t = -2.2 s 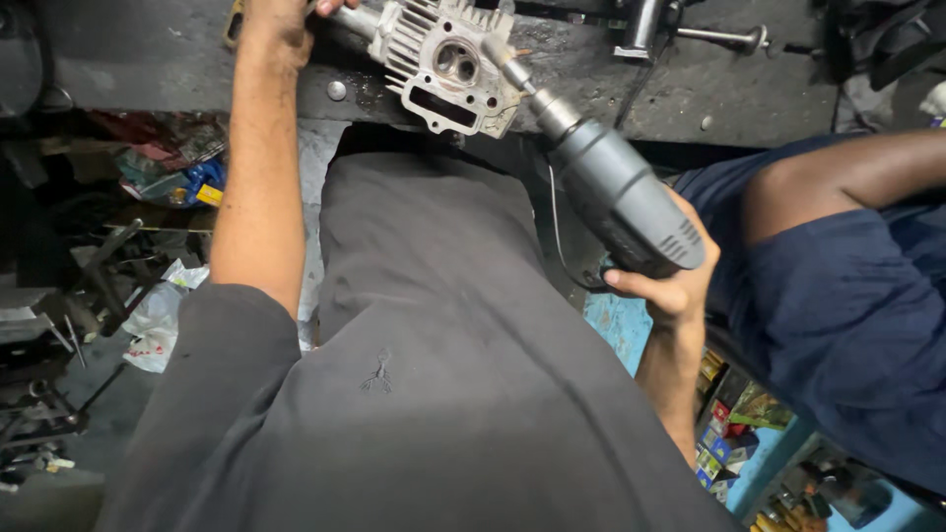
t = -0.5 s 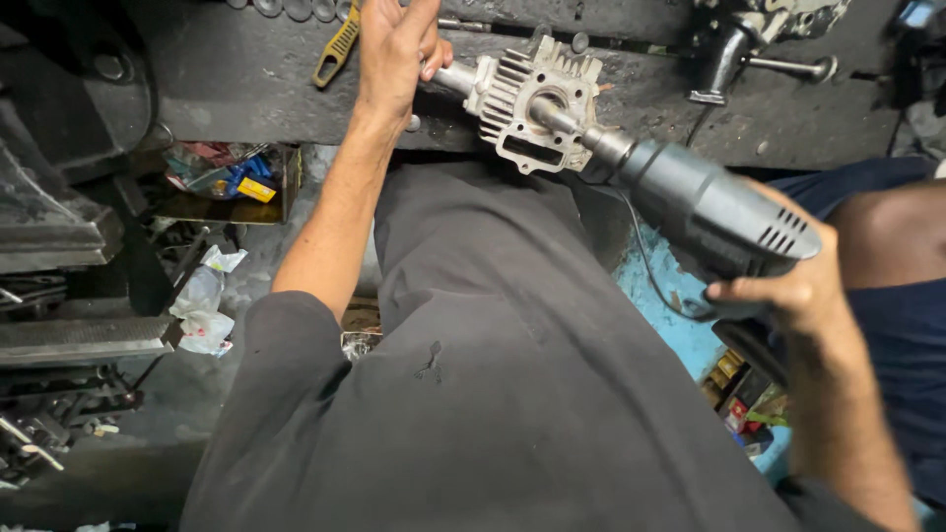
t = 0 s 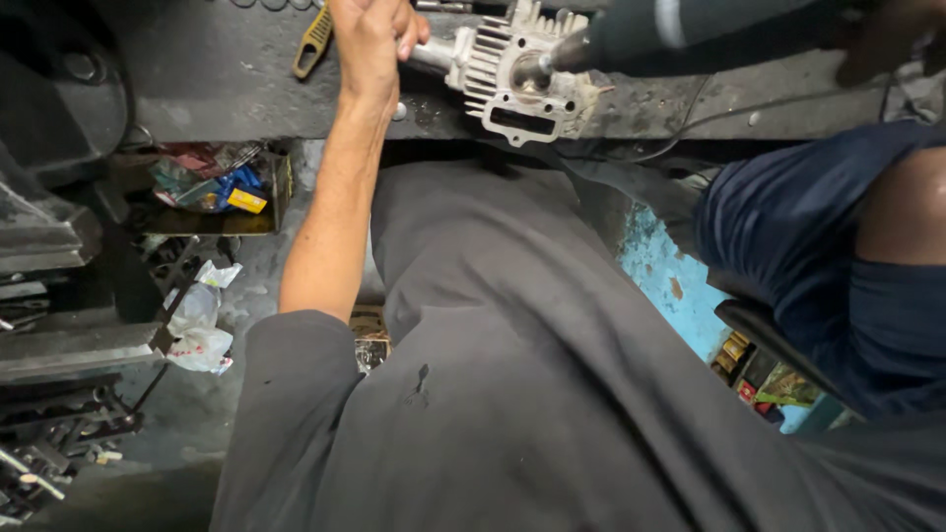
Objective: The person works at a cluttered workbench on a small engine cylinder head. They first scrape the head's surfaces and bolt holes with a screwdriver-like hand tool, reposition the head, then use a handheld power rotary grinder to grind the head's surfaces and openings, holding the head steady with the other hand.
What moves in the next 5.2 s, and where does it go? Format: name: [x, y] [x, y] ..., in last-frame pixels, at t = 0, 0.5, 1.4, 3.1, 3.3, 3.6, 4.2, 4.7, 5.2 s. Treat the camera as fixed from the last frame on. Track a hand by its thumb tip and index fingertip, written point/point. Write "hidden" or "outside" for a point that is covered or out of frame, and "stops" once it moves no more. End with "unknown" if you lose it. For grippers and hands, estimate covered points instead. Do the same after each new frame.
finned aluminium cylinder head with intake pipe: [520, 77] [519, 69] [503, 80] hidden [467, 34] [478, 37] [482, 34] [481, 31] [489, 42]
grey corded power drill with grinding bit: [702, 33] [614, 196] [606, 63] [653, 190] [649, 175] [672, 147] [634, 164] [658, 202] [624, 199]
left hand: outside/[392, 29] outside/[385, 34] outside unknown
right hand: [761, 156]/[703, 4] [696, 281]/[641, 155] [651, 164]/[622, 90] [643, 272]/[670, 185] [642, 257]/[674, 155] [678, 238]/[694, 115] [690, 225]/[671, 112] [646, 272]/[676, 185] [624, 268]/[657, 180]

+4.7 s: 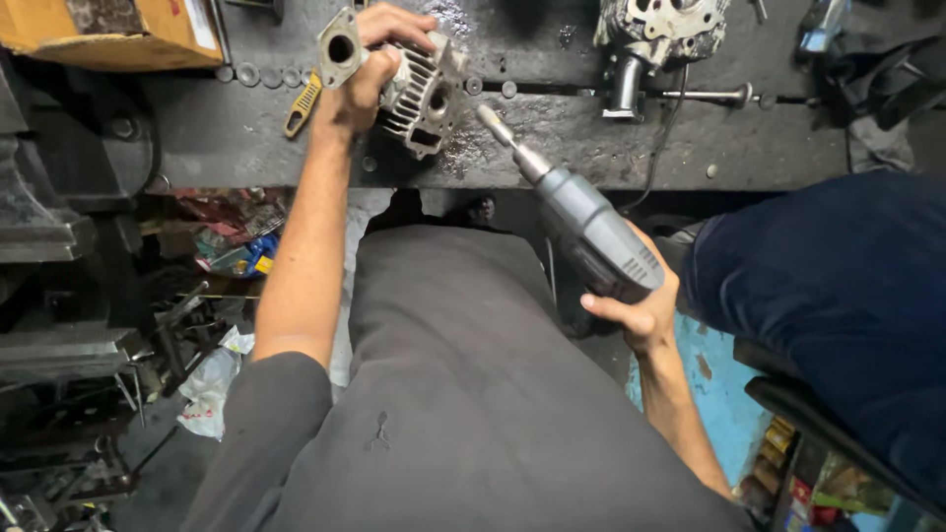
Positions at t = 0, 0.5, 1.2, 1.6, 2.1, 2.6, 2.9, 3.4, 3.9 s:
finned aluminium cylinder head with intake pipe: [417, 92] [422, 99] [405, 74] [404, 65] [418, 88] [425, 95] [415, 90] [408, 80] [397, 51]
grey corded power drill with grinding bit: [594, 233] [565, 233] [568, 194] [552, 171] [587, 210] [599, 249] [578, 221] [568, 200] [547, 167]
left hand: [391, 62]/[422, 49] [398, 68]/[425, 51] [398, 56]/[413, 40] [395, 56]/[413, 40] [393, 60]/[410, 48] [403, 61]/[399, 71] [401, 66]/[416, 39] [406, 73]/[420, 39] [397, 58]/[411, 25]
right hand: [587, 300]/[612, 219] [574, 301]/[592, 214] [603, 267]/[591, 145] [604, 223]/[571, 112] [587, 284]/[607, 192] [593, 323]/[612, 242] [576, 292]/[600, 202] [628, 258]/[591, 145] [634, 221]/[563, 98]

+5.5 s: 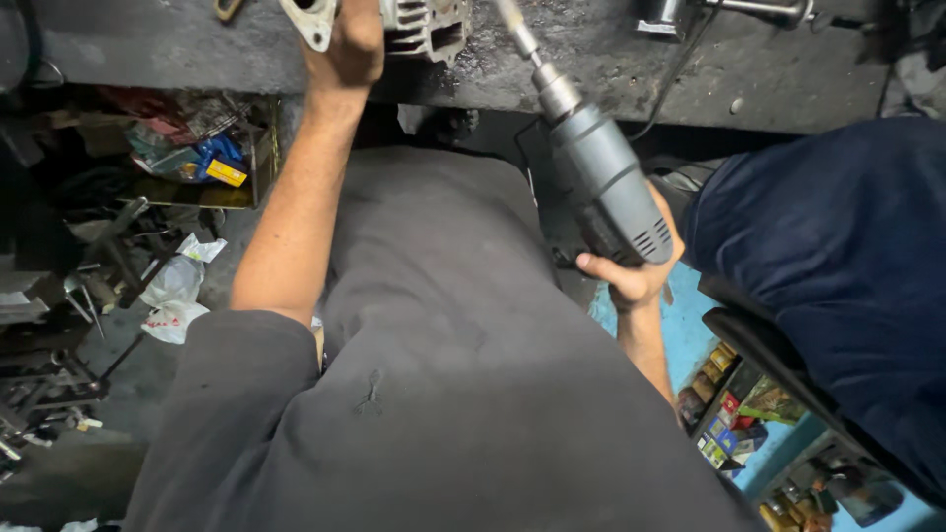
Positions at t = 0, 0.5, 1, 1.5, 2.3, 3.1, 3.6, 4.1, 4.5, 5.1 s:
finned aluminium cylinder head with intake pipe: [417, 21] outside outside outside outside outside outside outside [415, 19] [382, 2]
grey corded power drill with grinding bit: [609, 180] [650, 96] [653, 30] [538, 5] [635, 12] outside outside [620, 134] [635, 175] [568, 167]
right hand: [584, 257]/[628, 178] [636, 192]/[676, 71] [695, 140]/outside [624, 96]/outside [672, 146]/outside [700, 10]/outside [653, 82]/outside [597, 231]/[633, 137] [601, 252]/[629, 193] [573, 246]/[606, 141]

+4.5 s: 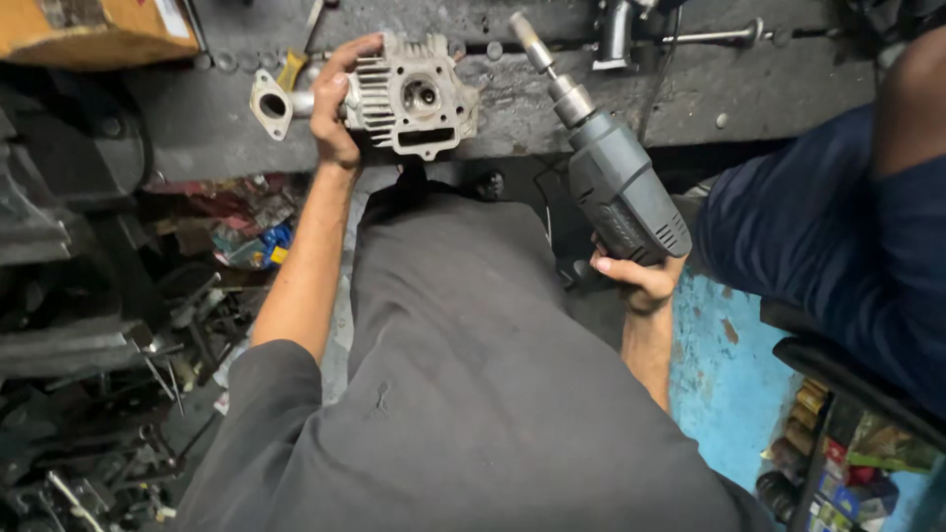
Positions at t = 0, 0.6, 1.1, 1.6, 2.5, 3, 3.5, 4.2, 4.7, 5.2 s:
finned aluminium cylinder head with intake pipe: [411, 96] [389, 91] [372, 92] [348, 93] [398, 115] [394, 66] [380, 37] [380, 5] [376, 18] [386, 59]
grey corded power drill with grinding bit: [621, 189] [551, 187] [471, 111] [333, 81] [610, 195] [604, 192] [528, 168] [531, 102] [481, 170] [547, 175]
left hand: [341, 81]/[379, 44] [209, 46]/[251, 57] [182, 27]/[238, 77] [198, 35]/[232, 25] [389, 167]/[408, 164] [388, 81]/[348, 31] [388, 57]/outside [389, 65]/outside [391, 65]/outside [384, 57]/[362, 49]
right hand: [603, 264]/[620, 207] [570, 258]/[577, 159] [544, 154]/[482, 46] [357, 117]/[314, 35] [600, 275]/[626, 195] [598, 271]/[625, 181] [544, 241]/[558, 146] [566, 185]/[551, 57] [528, 247]/[496, 135] [535, 242]/[574, 162]

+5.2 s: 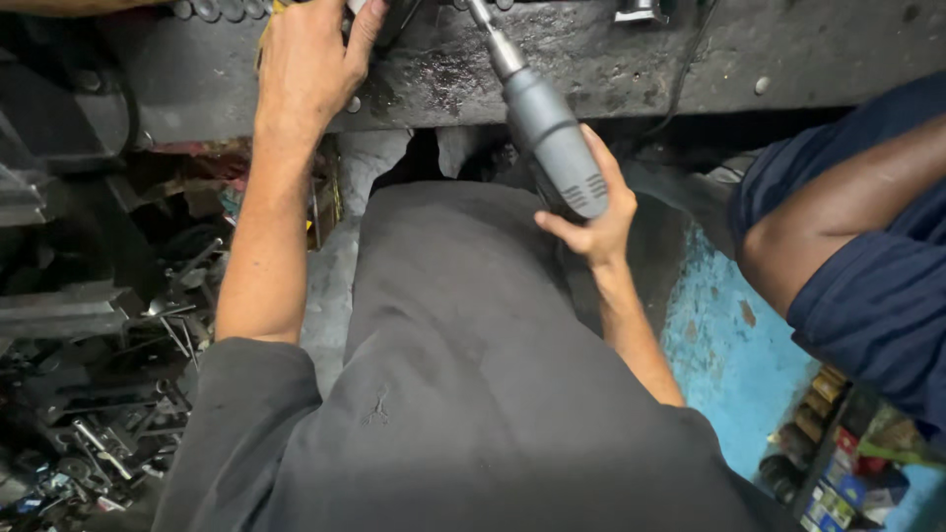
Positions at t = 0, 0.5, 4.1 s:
grey corded power drill with grinding bit: [553, 145] [519, 136] [542, 129]
left hand: [374, 6]/outside [366, 12]/outside [423, 93]/[415, 70]
right hand: [537, 217]/[583, 131] [510, 209]/[550, 127] [560, 207]/[559, 122]

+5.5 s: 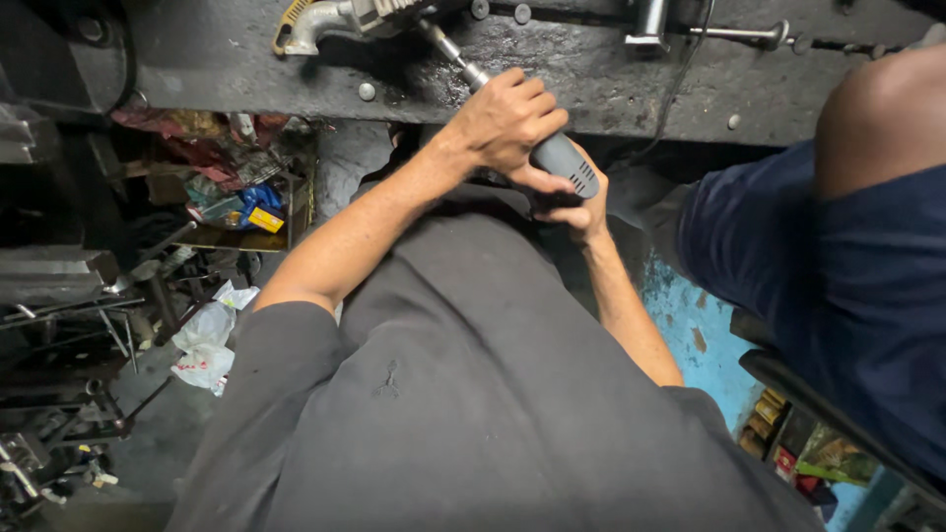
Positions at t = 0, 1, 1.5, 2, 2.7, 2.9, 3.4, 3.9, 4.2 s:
grey corded power drill with grinding bit: [544, 145] [543, 148] [547, 160] [541, 174] [534, 166] [537, 163] [543, 167] [547, 181] [546, 162]
left hand: [570, 183]/[539, 128] [558, 148]/[546, 119] [552, 151]/[553, 126] [555, 163]/[551, 144] [542, 142]/[547, 125] [542, 142]/[548, 125] [547, 145]/[554, 129] [549, 157]/[550, 141] [544, 131]/[546, 117]
right hand: [547, 214]/[554, 144] [532, 213]/[549, 148] [529, 218]/[553, 150] [536, 225]/[561, 154] [521, 217]/[550, 139] [523, 217]/[550, 141] [528, 218]/[555, 148] [534, 225]/[558, 152] [531, 217]/[548, 141]

